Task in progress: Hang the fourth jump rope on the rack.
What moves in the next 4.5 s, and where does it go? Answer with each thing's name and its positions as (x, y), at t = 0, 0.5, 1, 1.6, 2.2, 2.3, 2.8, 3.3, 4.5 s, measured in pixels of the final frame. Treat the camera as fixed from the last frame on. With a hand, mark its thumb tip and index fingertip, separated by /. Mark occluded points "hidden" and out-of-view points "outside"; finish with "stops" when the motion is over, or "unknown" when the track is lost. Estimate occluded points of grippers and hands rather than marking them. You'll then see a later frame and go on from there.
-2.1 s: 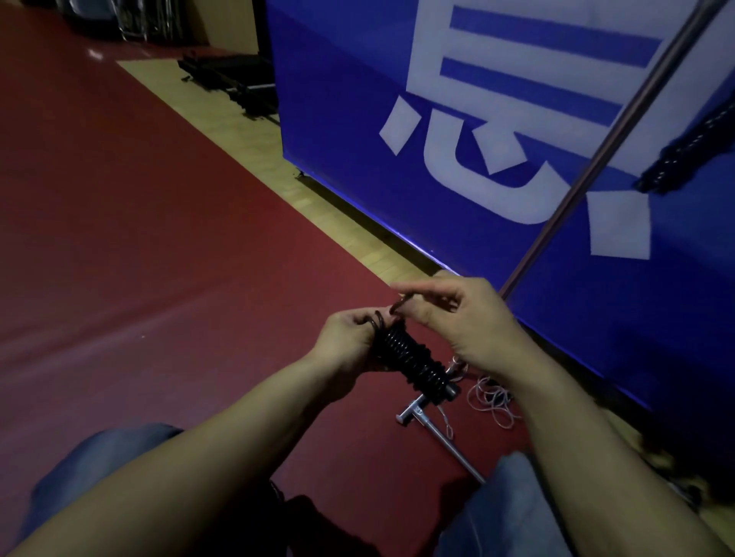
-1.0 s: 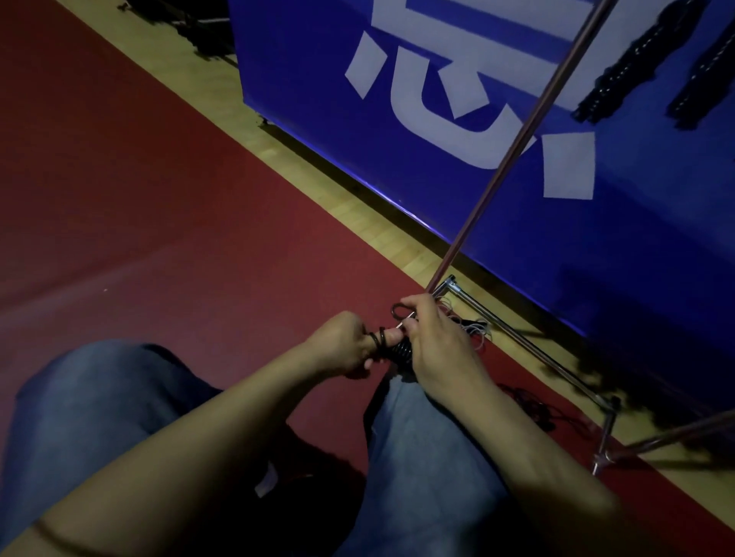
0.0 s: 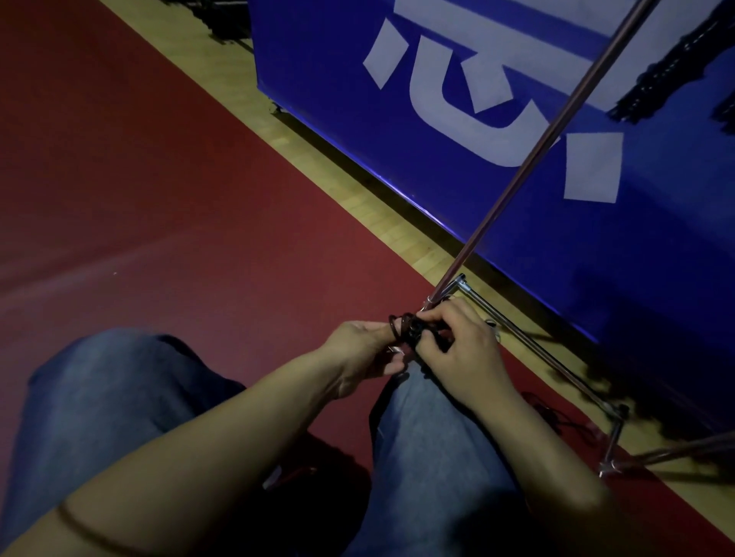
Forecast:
black jump rope: (420, 333) (413, 332) (387, 307) (373, 300) (384, 330) (384, 324) (402, 320) (482, 337) outside
left hand: (411, 325)/(410, 338) (402, 322)/(410, 344) (375, 292)/(386, 299) (352, 274)/(353, 283) (326, 242)/(336, 242) (339, 254)/(356, 261) (409, 250)/(442, 263) (526, 253)/(545, 277) outside
right hand: (422, 332)/(422, 323) (412, 328)/(406, 306) (379, 315)/(373, 271) (370, 293)/(361, 275) (384, 264)/(379, 283) (405, 260)/(379, 276) (426, 240)/(410, 254) (551, 221)/(521, 231) outside

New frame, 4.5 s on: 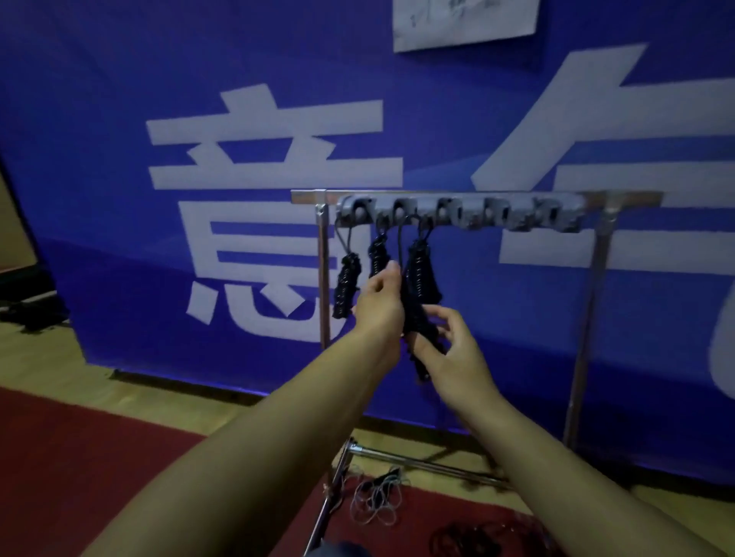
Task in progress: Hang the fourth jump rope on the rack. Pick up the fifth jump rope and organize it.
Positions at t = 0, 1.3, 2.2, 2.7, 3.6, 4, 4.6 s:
black jump rope: (419, 325) (457, 274) hidden hidden hidden hidden hidden
gray jump rope with black handles: (378, 493) (378, 493) (378, 493) (373, 493) (311, 447) (227, 437) (209, 480)
left hand: (395, 264)/(407, 275) (403, 355)/(408, 357) (320, 503)/(326, 493) (319, 538)/(327, 523) (278, 463)/(283, 459) (196, 441)/(210, 436) (184, 487)/(196, 456)
right hand: (412, 328)/(421, 307) (426, 387)/(420, 375) (382, 497)/(377, 496) (376, 488)/(371, 480) (297, 453)/(309, 435) (206, 447)/(218, 431) (192, 498)/(194, 478)

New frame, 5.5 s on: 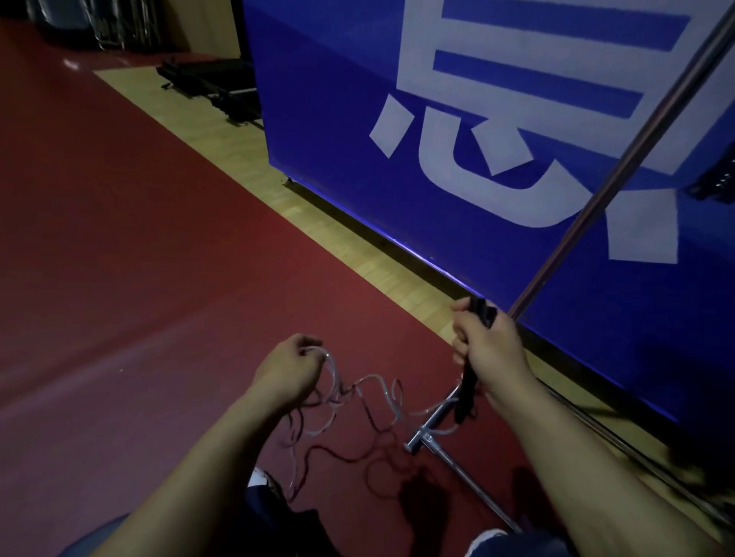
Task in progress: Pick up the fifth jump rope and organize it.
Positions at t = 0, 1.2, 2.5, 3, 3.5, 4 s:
gray jump rope with black handles: (469, 362) (292, 337) (328, 369) (389, 414) (333, 433) (320, 424)
left hand: (315, 352)/(321, 340) (287, 307)/(287, 319) (296, 343)/(337, 343) (402, 381)/(380, 327) (340, 360)/(354, 371) (329, 374)/(314, 395)
right hand: (455, 315)/(448, 310) (344, 390)/(351, 403) (427, 299)/(412, 323) (399, 332)/(384, 346) (410, 326)/(400, 347) (409, 316)/(386, 333)

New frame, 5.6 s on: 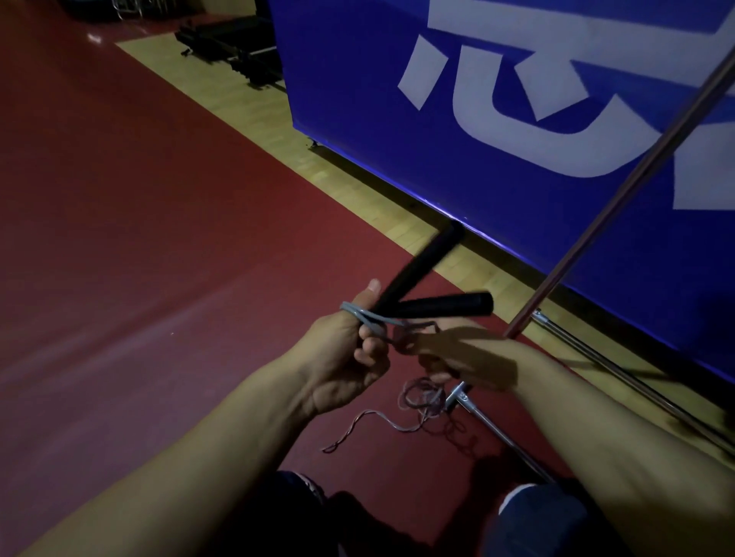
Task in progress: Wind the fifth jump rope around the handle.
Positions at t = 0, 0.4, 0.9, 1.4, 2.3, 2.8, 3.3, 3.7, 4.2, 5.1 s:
gray jump rope with black handles: (409, 297) (427, 323) (427, 402) (381, 304) (380, 272) (400, 399) (369, 292) (359, 262) (367, 257) (383, 278)
left hand: (380, 284)/(387, 307) (383, 299)/(377, 324) (409, 358)/(399, 395) (343, 271)/(361, 311) (334, 256)/(356, 275) (379, 343)/(372, 386) (332, 263)/(355, 292) (315, 253)/(347, 269) (316, 245)/(346, 264) (341, 257)/(366, 277)

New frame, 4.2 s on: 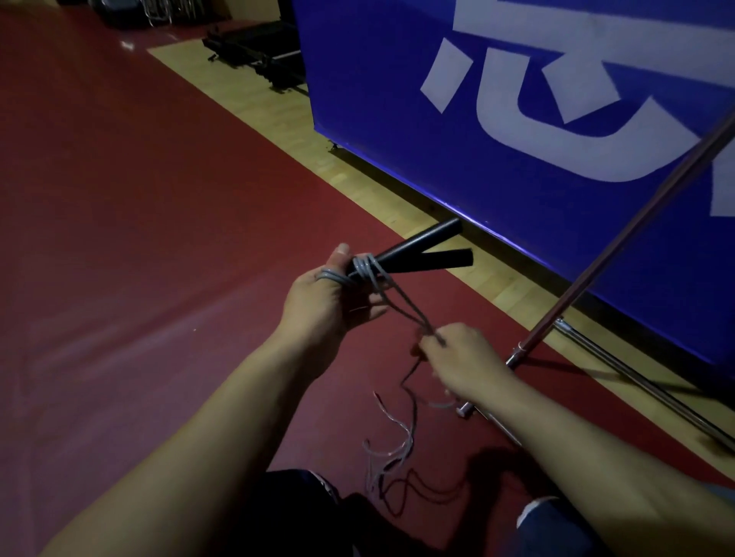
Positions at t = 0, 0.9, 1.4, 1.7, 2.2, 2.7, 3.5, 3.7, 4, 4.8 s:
gray jump rope with black handles: (393, 260) (408, 281) (432, 356) (404, 349) (397, 290) (398, 271) (381, 264) (399, 273) (420, 388) (378, 273)
left hand: (343, 248)/(372, 266) (368, 259)/(392, 280) (399, 307)/(409, 337) (383, 309)/(375, 336) (355, 264)/(377, 284) (349, 253)/(378, 270) (350, 275)/(368, 277) (360, 256)/(380, 272) (405, 336)/(408, 368) (329, 248)/(355, 268)
right hand: (425, 333)/(430, 361) (422, 339)/(409, 337) (471, 310)/(448, 312) (439, 336)/(419, 334) (402, 341)/(388, 346) (412, 324)/(418, 339) (413, 306)/(401, 307) (425, 322)/(421, 333) (439, 292)/(450, 301) (420, 317)/(399, 337)

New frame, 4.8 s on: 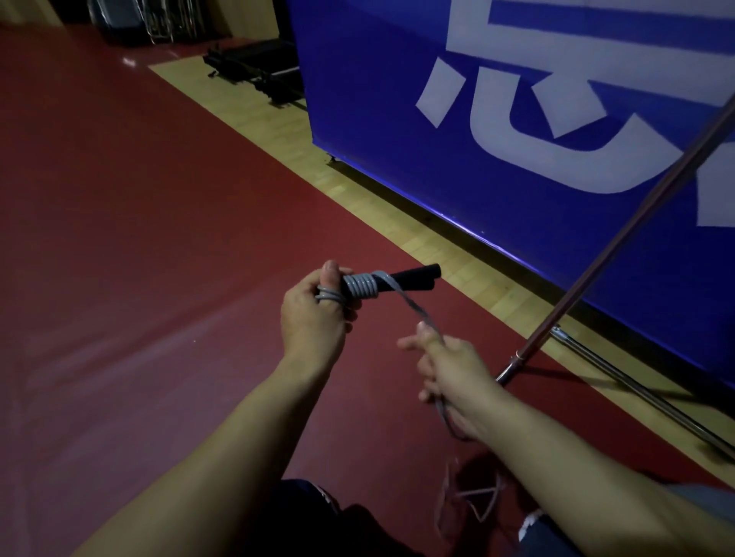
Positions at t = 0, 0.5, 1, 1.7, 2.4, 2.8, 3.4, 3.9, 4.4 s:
gray jump rope with black handles: (377, 283) (390, 270) (385, 276) (386, 316) (353, 273) (380, 280) (401, 289) (406, 339) (398, 295)
left hand: (329, 259)/(354, 279) (330, 248)/(366, 267) (337, 260)/(358, 277) (347, 278)/(357, 309) (300, 261)/(331, 275) (326, 263)/(355, 280) (354, 264)/(376, 284) (373, 298)/(376, 330) (347, 264)/(369, 286)
right hand: (418, 326)/(397, 345) (421, 329)/(412, 351) (421, 321)/(411, 322) (404, 354)/(411, 348) (433, 310)/(415, 304) (455, 304)/(435, 286) (421, 321)/(420, 332) (446, 327)/(456, 317) (424, 309)/(408, 322)

